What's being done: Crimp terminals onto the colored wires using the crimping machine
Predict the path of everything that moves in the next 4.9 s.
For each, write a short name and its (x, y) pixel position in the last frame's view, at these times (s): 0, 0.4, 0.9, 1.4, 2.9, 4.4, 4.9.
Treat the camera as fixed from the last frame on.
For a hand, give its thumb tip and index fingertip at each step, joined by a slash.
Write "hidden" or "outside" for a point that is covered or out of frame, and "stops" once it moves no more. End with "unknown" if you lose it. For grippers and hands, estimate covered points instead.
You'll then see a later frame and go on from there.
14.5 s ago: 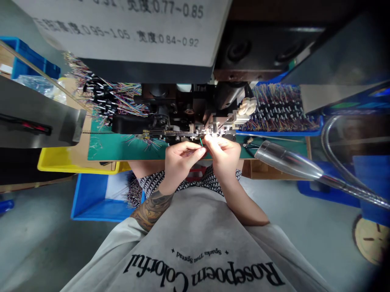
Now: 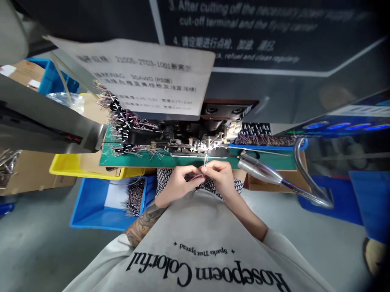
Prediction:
black cable with colored wire ends: (204, 169) (202, 175) (201, 172) (199, 162) (199, 159) stops
left hand: (205, 178)/(204, 177) (205, 182)/(203, 181) (204, 178)/(200, 177) (202, 164)/(202, 163) (200, 162)/(196, 162) (202, 162)/(198, 161) (200, 158)/(198, 159)
right hand: (201, 167)/(203, 172) (205, 160)/(203, 161) (201, 161)/(203, 166) (200, 158)/(199, 159) (202, 156)/(198, 157) (204, 152)/(199, 159) (204, 149)/(201, 158)

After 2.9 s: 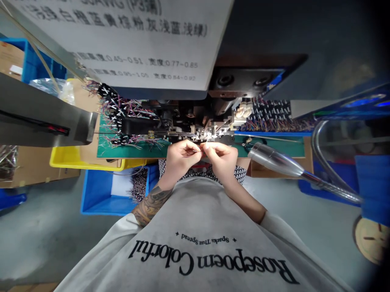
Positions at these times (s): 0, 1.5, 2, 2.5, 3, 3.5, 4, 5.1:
right hand: (206, 145)/(201, 147) (207, 141)/(202, 149) (208, 138)/(204, 147) (208, 138)/(204, 148) (203, 144)/(199, 146) (206, 136)/(203, 147) (205, 138)/(199, 145) (205, 141)/(201, 148)

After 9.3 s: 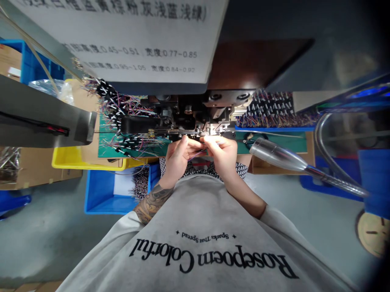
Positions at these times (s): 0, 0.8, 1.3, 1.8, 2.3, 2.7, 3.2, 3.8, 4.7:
black cable with colored wire ends: (202, 147) (207, 153) (211, 161) (202, 156) (202, 154) (200, 148) (204, 146) (202, 146) (206, 155)
left hand: (188, 136)/(200, 146) (213, 157)/(210, 159) (215, 166)/(211, 169) (207, 160)/(208, 159) (206, 158)/(206, 156) (204, 152)/(199, 151) (205, 149)/(203, 148) (204, 148)/(201, 148) (209, 157)/(205, 157)
right hand: (205, 137)/(202, 143) (218, 143)/(211, 146) (223, 149)/(219, 153) (313, 141)/(289, 143) (209, 156)/(205, 149) (206, 142)/(202, 147) (206, 134)/(209, 146) (204, 135)/(204, 143) (205, 144)/(205, 147)

